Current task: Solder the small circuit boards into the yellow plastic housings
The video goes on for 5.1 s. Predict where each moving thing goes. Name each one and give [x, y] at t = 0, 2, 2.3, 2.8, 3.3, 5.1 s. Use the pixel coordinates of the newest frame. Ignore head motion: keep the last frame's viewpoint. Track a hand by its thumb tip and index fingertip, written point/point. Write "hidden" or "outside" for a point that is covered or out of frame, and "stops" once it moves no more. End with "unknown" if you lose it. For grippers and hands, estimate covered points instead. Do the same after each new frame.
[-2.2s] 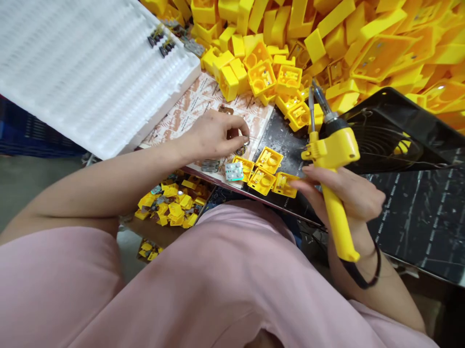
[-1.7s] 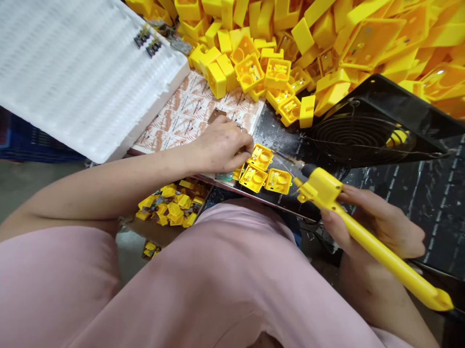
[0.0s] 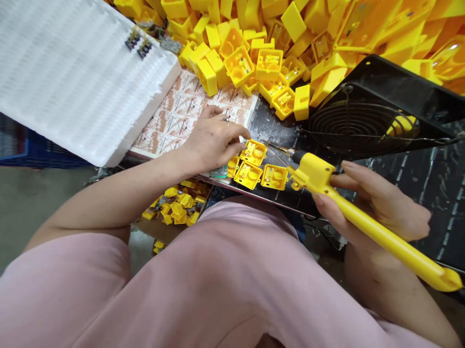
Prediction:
yellow soldering gun: [336, 196] hidden [339, 202] [299, 166] [289, 159] hidden
yellow plastic housing: [274, 177] [274, 177] [274, 177] [274, 177] [261, 171] [260, 172]
brown circuit board with round part: [210, 115] [210, 115] [210, 115] [210, 115] [238, 135] [248, 141]
left hand: [242, 143]/[245, 144] [246, 142]/[242, 145] [247, 141]/[242, 141] [207, 116]/[218, 110] [228, 139]/[227, 139] [249, 157]/[245, 162]

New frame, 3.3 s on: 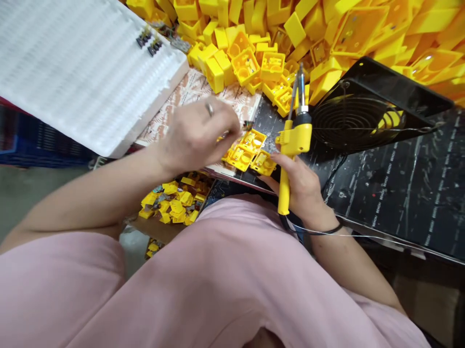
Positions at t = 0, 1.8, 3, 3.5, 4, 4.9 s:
yellow soldering gun: [292, 150] hidden [347, 213] [340, 200] [335, 208] [330, 216]
brown circuit board with round part: [246, 126] [253, 135] stops
left hand: [236, 129]/[234, 131] [253, 149]/[248, 155] [258, 150]/[249, 156] [251, 162]/[242, 152] [245, 155]/[238, 160] [247, 160]/[242, 164]

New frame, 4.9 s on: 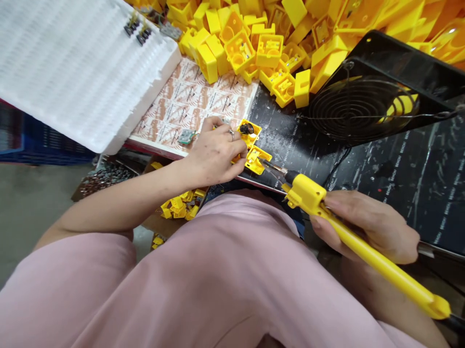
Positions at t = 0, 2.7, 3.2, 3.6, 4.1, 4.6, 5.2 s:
yellow soldering gun: [327, 213] hidden hidden hidden [274, 150] [279, 147] [303, 145]
yellow plastic housing: hidden hidden hidden hidden [235, 141] [229, 157] [232, 153]
yellow plastic housing: hidden hidden hidden [261, 139] [249, 169] [255, 157] [276, 151]
yellow plastic housing: hidden hidden hidden hidden [238, 114] [223, 115] [223, 112]
yellow plastic housing: hidden hidden hidden [229, 89] [223, 99] stops
left hand: [242, 154]/[238, 159] [170, 193]/[177, 180] [285, 92]/[300, 79] [254, 142]/[263, 124] [234, 153]/[242, 131] [232, 169]/[238, 144] [224, 122]/[224, 102]

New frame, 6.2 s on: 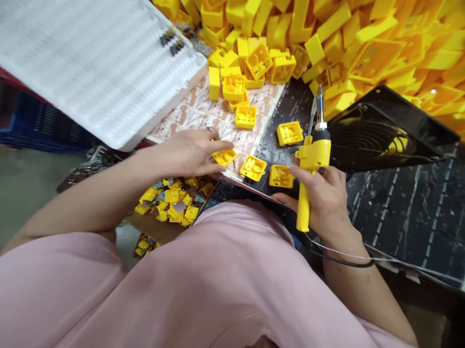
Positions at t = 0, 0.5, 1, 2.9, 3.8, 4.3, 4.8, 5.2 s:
yellow soldering gun: [310, 166] [306, 168] [307, 166] [338, 213] [320, 213] [334, 215] [339, 210] [331, 209]
yellow plastic housing: [281, 177] [282, 180] [280, 178] [294, 187] stops
yellow plastic housing: [225, 156] [257, 167] stops
left hand: [223, 165]/[229, 149] [208, 63]/[199, 64] [197, 11]/[191, 35] [246, 157]/[244, 158] stops
right hand: [274, 191]/[286, 170] [273, 183]/[282, 165] [280, 174]/[286, 158] [314, 205]/[339, 189] [301, 206]/[306, 211] [308, 205]/[317, 211] [313, 205]/[342, 185] [311, 203]/[339, 185]

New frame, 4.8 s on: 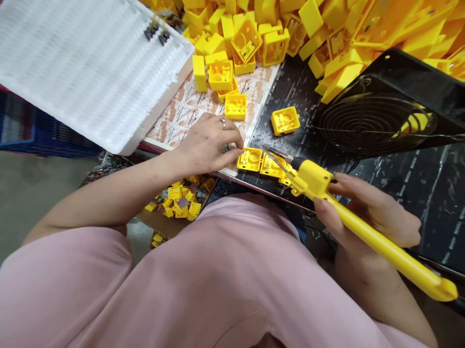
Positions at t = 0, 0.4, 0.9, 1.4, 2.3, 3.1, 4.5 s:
yellow soldering gun: [334, 203] [325, 202] [308, 206] [320, 207] hidden [321, 203] [342, 191]
right hand: [308, 198]/[336, 175] [306, 195]/[332, 175] [284, 203]/[298, 204] [298, 199]/[305, 204] unknown

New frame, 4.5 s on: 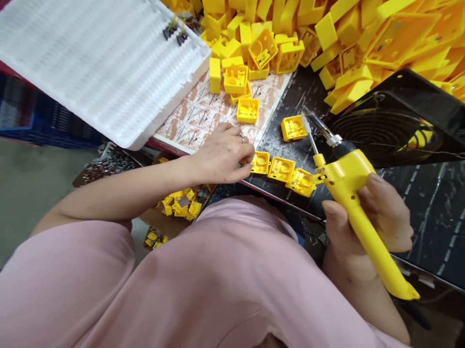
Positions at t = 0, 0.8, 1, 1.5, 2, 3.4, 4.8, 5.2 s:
yellow soldering gun: [350, 198] [334, 180] [322, 166] [287, 159] [324, 220] [330, 197] [319, 188] [339, 186]
white foam tray: [105, 60] [105, 60] [105, 60] [105, 60] [105, 60] [71, 32] [26, 41] [26, 41]
yellow plastic housing: [248, 110] [261, 129] stops
left hand: [247, 159]/[241, 160] [252, 142]/[252, 139] [248, 164]/[245, 162] [242, 159]/[241, 160] [239, 162]/[238, 163] [212, 98]/[206, 87] [177, 72]/[177, 77] outside/[147, 5]
right hand: [315, 203]/[375, 184] [295, 185]/[300, 169] [287, 176]/[285, 164] [259, 175]/[262, 164] [310, 220]/[319, 202] [316, 194]/[337, 174] [309, 182]/[318, 169] [313, 186]/[358, 158]

